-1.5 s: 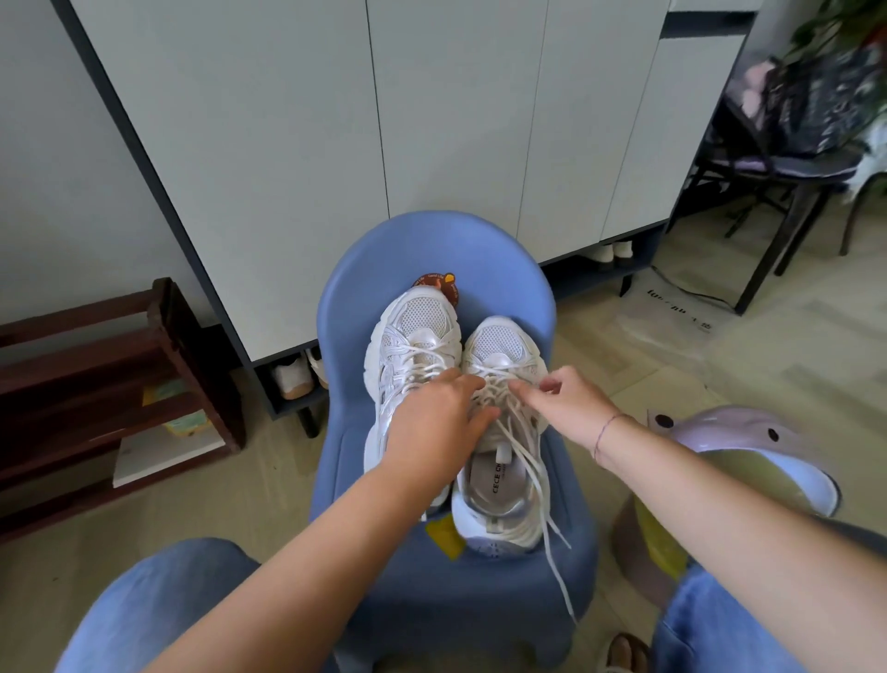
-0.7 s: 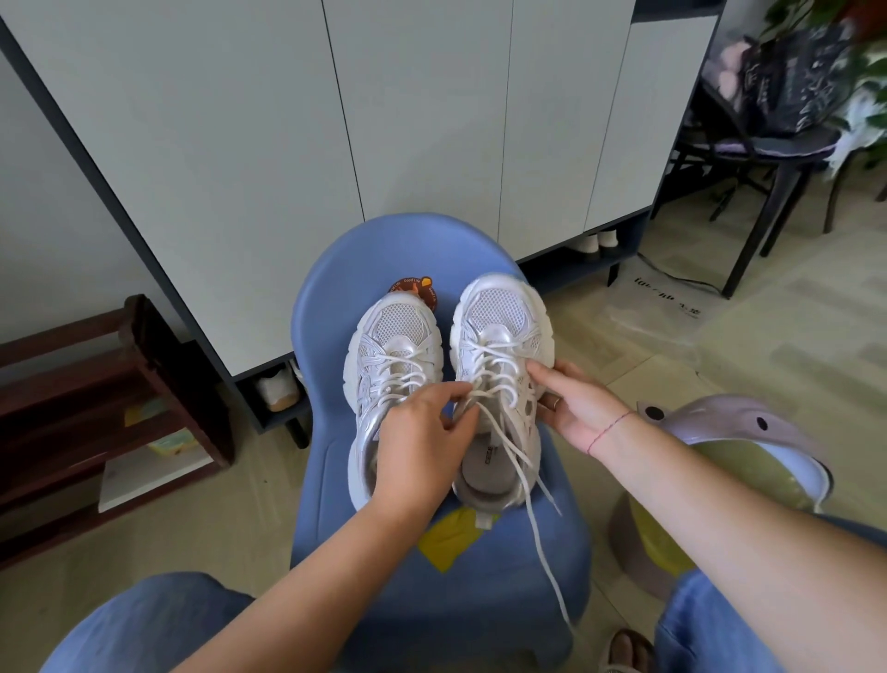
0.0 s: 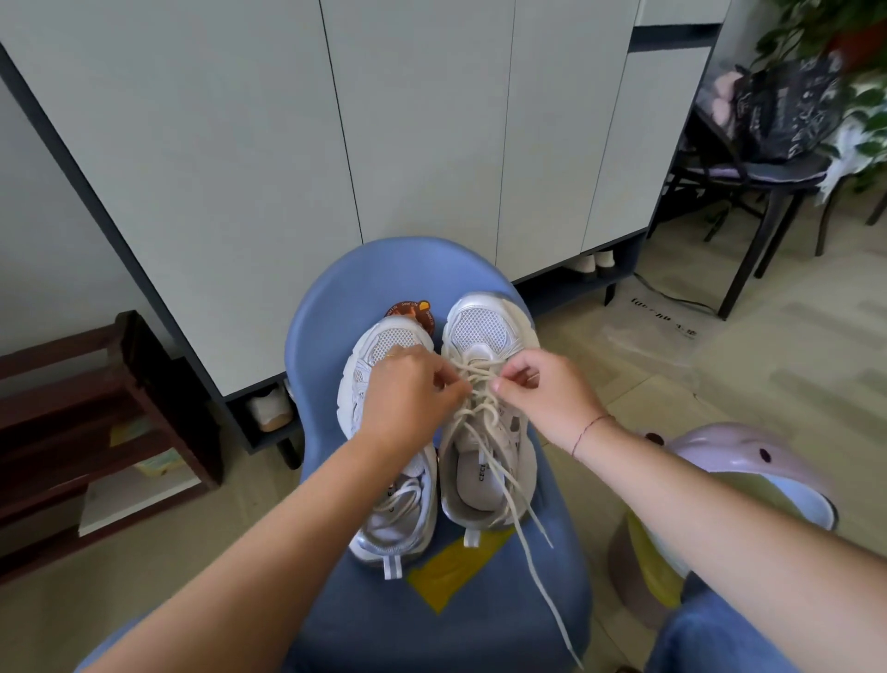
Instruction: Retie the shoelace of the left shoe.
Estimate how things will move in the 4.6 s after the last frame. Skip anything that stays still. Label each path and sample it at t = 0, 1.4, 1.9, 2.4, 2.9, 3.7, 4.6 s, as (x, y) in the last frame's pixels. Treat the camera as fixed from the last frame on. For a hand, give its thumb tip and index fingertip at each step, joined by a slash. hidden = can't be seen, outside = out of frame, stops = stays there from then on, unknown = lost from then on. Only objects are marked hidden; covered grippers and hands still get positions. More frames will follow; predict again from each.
white shoelace: (482, 395) (478, 401) (477, 403) (476, 412) (475, 407) (476, 410) (494, 474)
left hand: (470, 377)/(458, 384) (473, 392)/(468, 388) (431, 379)/(435, 386) (468, 419)/(461, 408) (437, 398)/(435, 406) (447, 393)/(440, 397) (477, 465)/(493, 484)
right hand: (489, 377)/(497, 378) (480, 397)/(481, 390) (515, 391)/(510, 398) (478, 409)/(490, 403) (508, 399)/(506, 413) (501, 405)/(513, 418) (498, 497)/(513, 509)

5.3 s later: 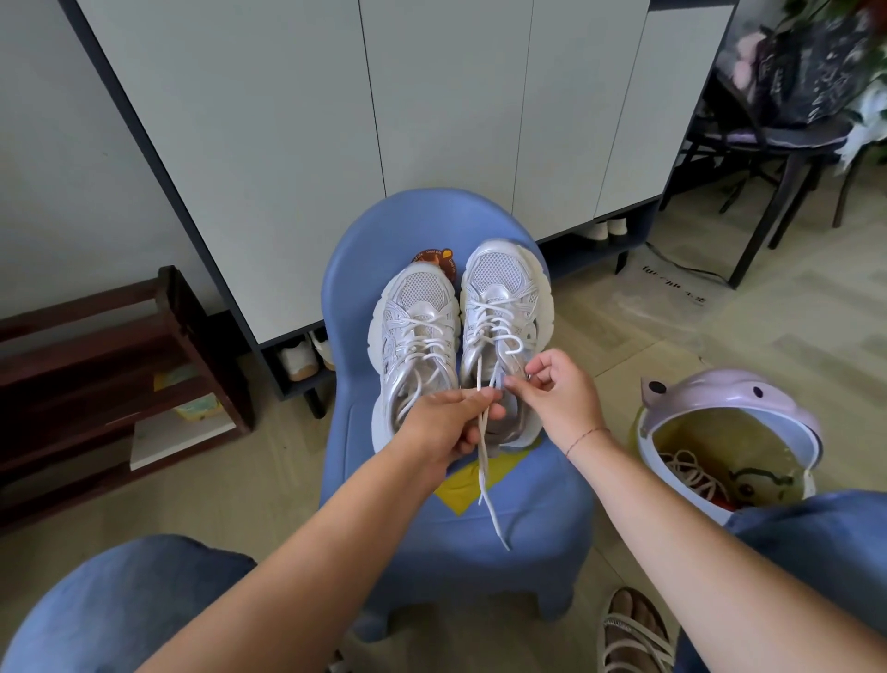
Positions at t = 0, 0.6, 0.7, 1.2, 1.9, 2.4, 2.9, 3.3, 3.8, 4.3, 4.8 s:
white shoelace: (488, 382) (474, 382) (476, 387) (478, 397) (491, 418) (494, 418) (498, 406) (504, 376) (485, 346) (481, 347) (484, 338)
left hand: (491, 393)/(502, 400) (460, 429)/(482, 443) (461, 439)/(486, 457) (468, 465)/(490, 487) (494, 507)/(512, 538) (519, 488)/(523, 493) (479, 398)/(481, 433) (494, 369)/(494, 370) (476, 350)/(472, 354) (477, 353)/(466, 347) (492, 345)/(489, 341)
right hand: (501, 379)/(525, 374) (508, 376)/(527, 374) (508, 376)/(527, 375) (508, 377)/(528, 377) (511, 377)/(530, 376) (483, 404)/(517, 436) (490, 437)/(517, 441) (507, 392)/(507, 399) (494, 343)/(485, 332) (487, 345)/(482, 336) (501, 345)/(494, 322)

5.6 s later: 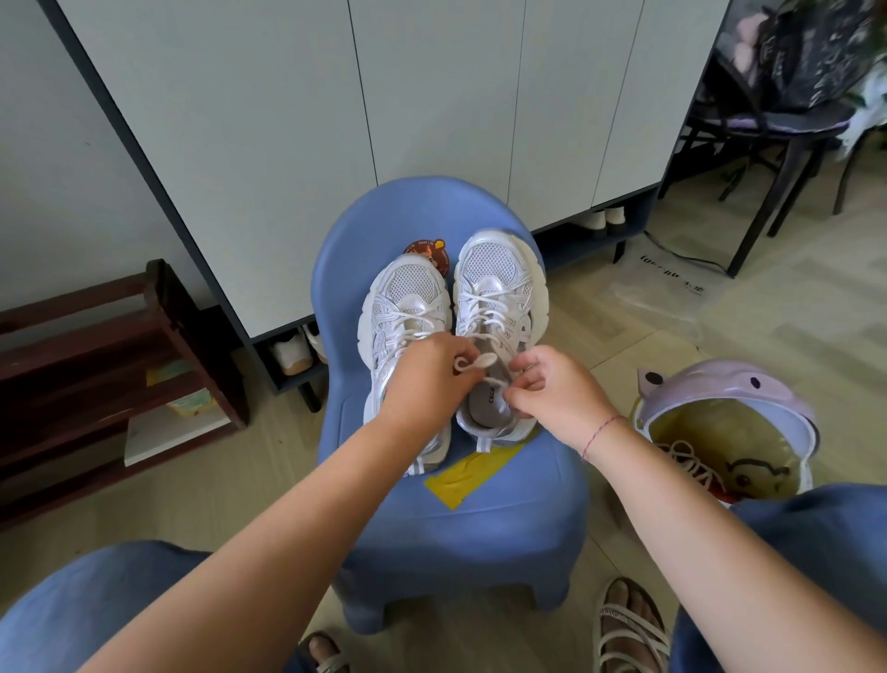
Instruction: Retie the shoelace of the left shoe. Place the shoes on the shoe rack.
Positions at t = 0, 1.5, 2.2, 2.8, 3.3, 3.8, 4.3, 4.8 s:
white sneaker: (405, 350) (405, 350) (418, 415) (415, 446) (413, 452) (412, 451) (298, 393) outside
white sneaker: (498, 337) (498, 339) (510, 399) (508, 435) (503, 440) (508, 436) (422, 369) (38, 301)
white shoelace: (488, 361) (480, 358) (501, 375) (505, 400) (495, 389) (500, 396) (407, 330) (9, 273)
left hand: (485, 363)/(478, 362) (452, 346)/(464, 357) (415, 429)/(410, 411) (403, 415)/(415, 433) (398, 384)/(391, 391) (414, 409)/(411, 443) (302, 362)/(310, 364) outside
right hand: (505, 390)/(504, 368) (508, 380)/(529, 364) (501, 405)/(536, 370) (526, 434)/(523, 434) (461, 409)/(489, 431) (509, 412)/(511, 410) (434, 376)/(451, 329) (62, 310)/(68, 269)

